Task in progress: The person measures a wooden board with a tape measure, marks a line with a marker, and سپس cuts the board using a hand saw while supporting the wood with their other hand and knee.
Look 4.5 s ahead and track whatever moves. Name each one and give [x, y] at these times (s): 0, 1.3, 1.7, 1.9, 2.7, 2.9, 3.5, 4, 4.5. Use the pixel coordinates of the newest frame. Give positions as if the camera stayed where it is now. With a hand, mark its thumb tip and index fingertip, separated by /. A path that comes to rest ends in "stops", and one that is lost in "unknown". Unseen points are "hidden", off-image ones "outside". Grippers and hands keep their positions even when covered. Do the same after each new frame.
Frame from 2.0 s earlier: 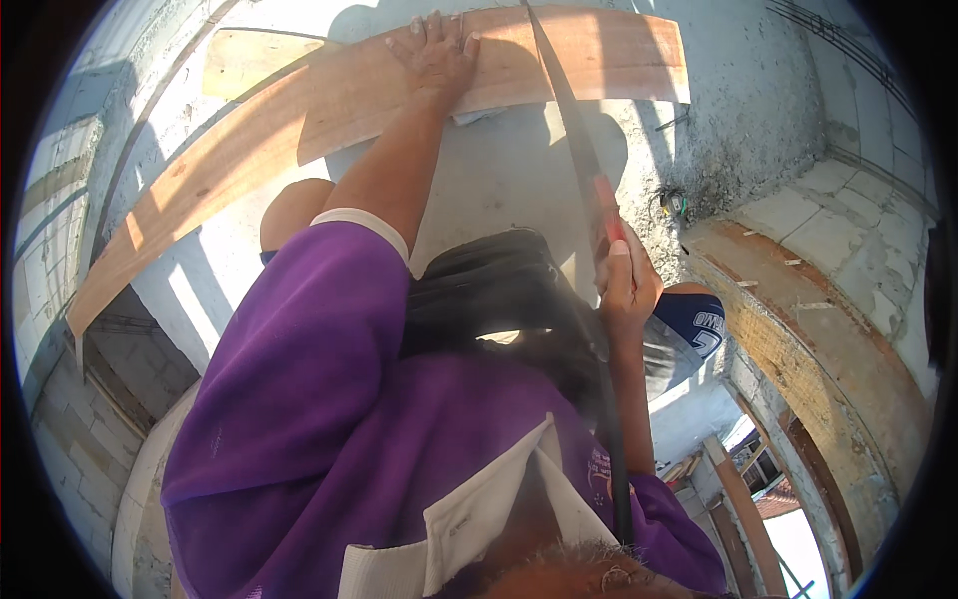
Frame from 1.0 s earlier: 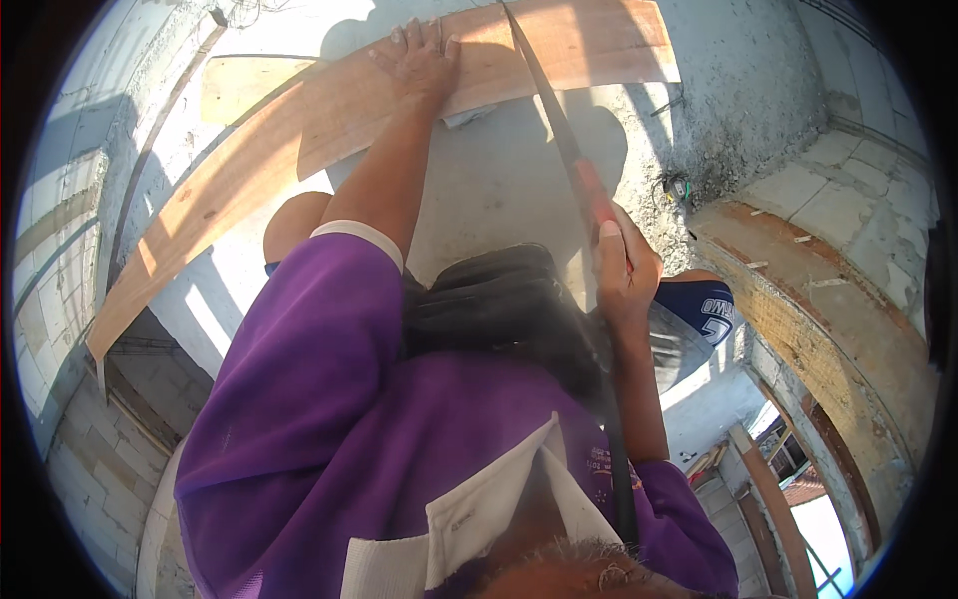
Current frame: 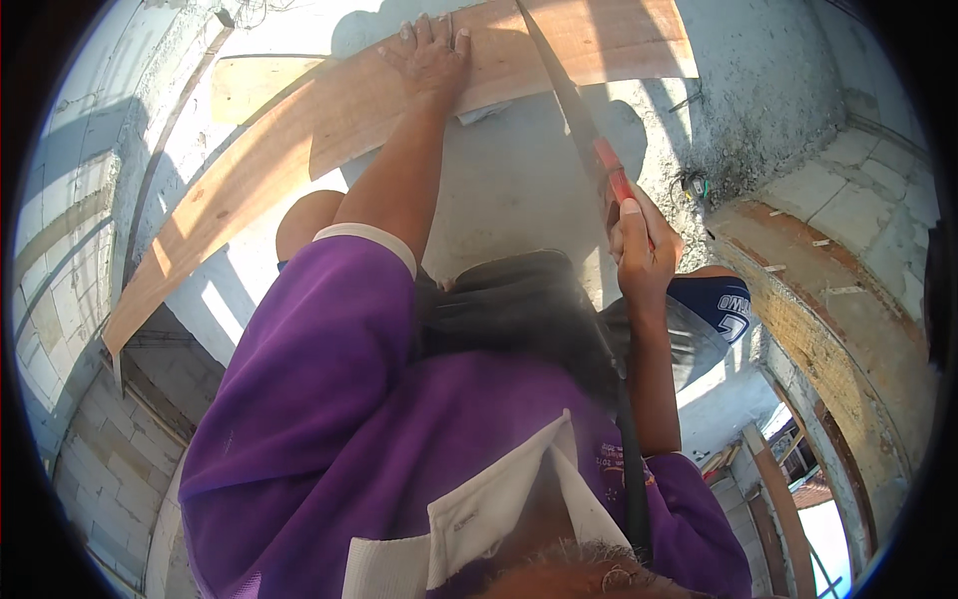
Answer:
hand saw with red handle: [579, 120] [585, 152] [566, 94] [574, 113] [560, 75] [560, 75] [558, 83] [595, 127] [586, 126]
left hand: [460, 34]/[440, 13] [462, 33]/[445, 13] [462, 34]/[445, 13] [461, 34]/[444, 12] [482, 43]/[443, 16] stops
right hand: [621, 180]/[613, 163] [624, 220]/[618, 193] [599, 155]/[595, 135] [616, 158]/[605, 142] [582, 130]/[583, 106] [585, 137]/[584, 112] [592, 158]/[591, 134] [629, 194]/[621, 174] [620, 204]/[613, 181]

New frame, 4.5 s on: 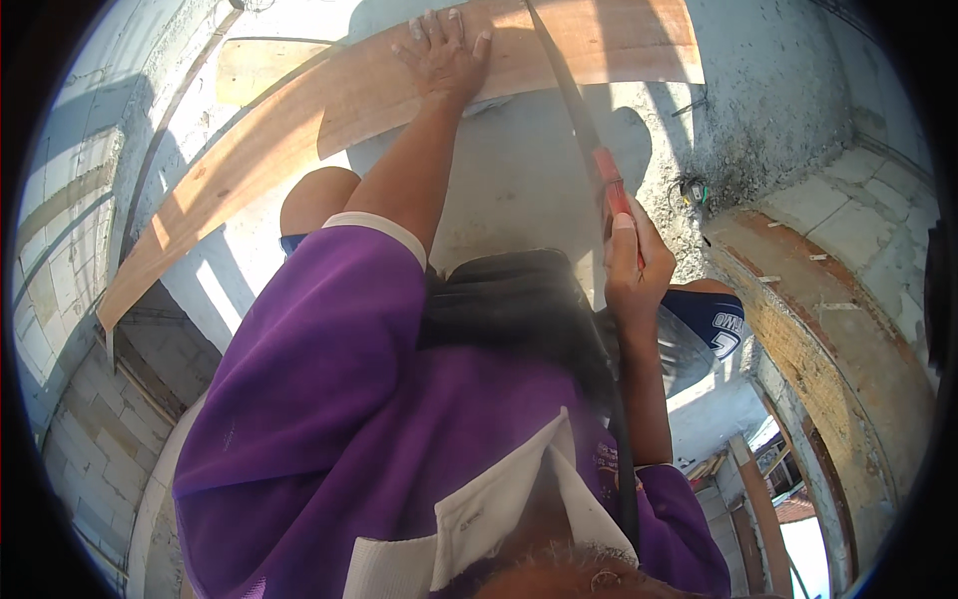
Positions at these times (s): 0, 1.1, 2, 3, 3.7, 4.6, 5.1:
hand saw with red handle: [582, 123] [563, 71] [563, 75] [586, 128] [576, 98] [581, 126] [586, 132]
left hand: [487, 37]/[452, 8] [501, 26]/[460, 1] [486, 15]/outside outside stops
right hand: [611, 202]/[607, 180] [622, 136]/[608, 127] [592, 144]/[583, 118] [607, 222]/[608, 196] [614, 166]/[608, 143] [614, 190]/[608, 163] [609, 202]/[607, 176]

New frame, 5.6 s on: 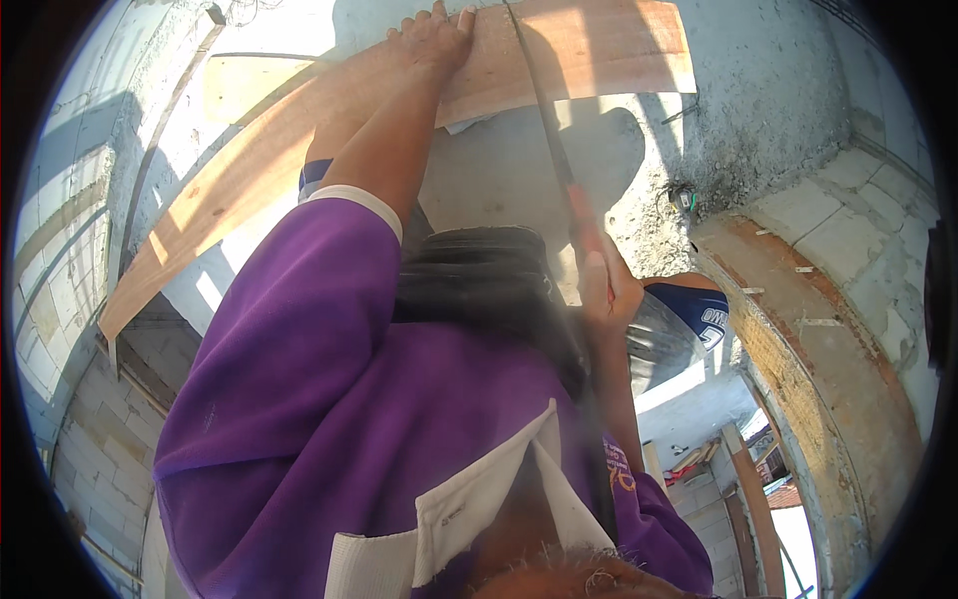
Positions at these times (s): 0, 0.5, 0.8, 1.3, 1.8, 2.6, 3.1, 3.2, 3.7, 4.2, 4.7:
hand saw with red handle: [560, 156] [559, 144] [548, 116] [555, 126] [561, 149] [540, 83] [545, 99] [556, 139] [557, 144] [566, 167] [574, 184]
right hand: [584, 217]/[583, 190] [591, 217]/[588, 190] [574, 200]/[578, 173] [577, 214]/[581, 188] [585, 224]/[588, 195] [561, 150]/[562, 129] [568, 157]/[568, 142] [582, 212]/[584, 189] [579, 222]/[583, 197] [581, 240]/[586, 215] [594, 259]/[595, 231]

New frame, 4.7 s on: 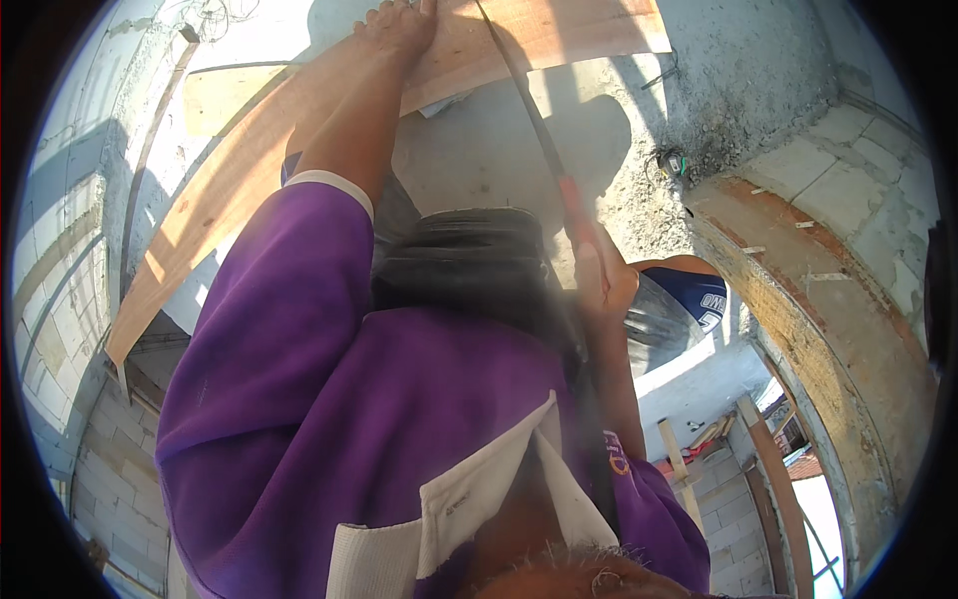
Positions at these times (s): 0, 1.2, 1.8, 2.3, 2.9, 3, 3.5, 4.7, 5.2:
hand saw with red handle: [549, 150] [513, 66] [525, 94] [537, 121] [559, 163] [530, 100] [524, 90] [544, 133] [562, 165]
right hand: [578, 224]/[578, 196] [549, 129]/[547, 114] [566, 180]/[565, 154] [569, 190]/[571, 163] [585, 222]/[587, 193] [566, 172]/[568, 149] [557, 159]/[555, 139] [575, 215]/[580, 188] [584, 231]/[588, 204]

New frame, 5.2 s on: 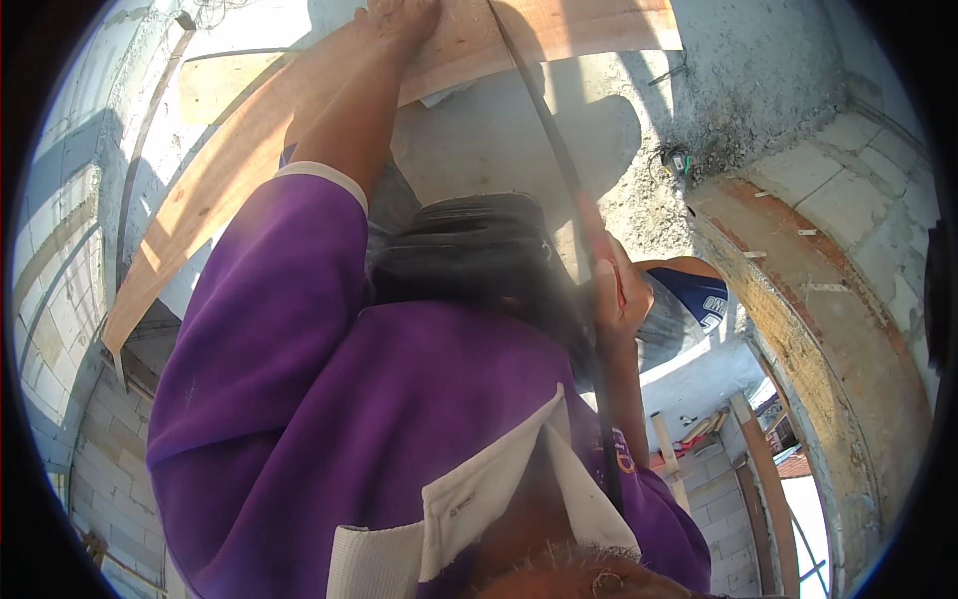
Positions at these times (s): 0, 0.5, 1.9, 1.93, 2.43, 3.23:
hand saw with red handle: [566, 163] [572, 174] [555, 161] [544, 150] [539, 106] [636, 112]
right hand: [586, 232]/[590, 203] [610, 264]/[610, 226] [581, 220]/[581, 188] [580, 223]/[581, 188] [569, 183]/[572, 164] [675, 189]/[668, 170]

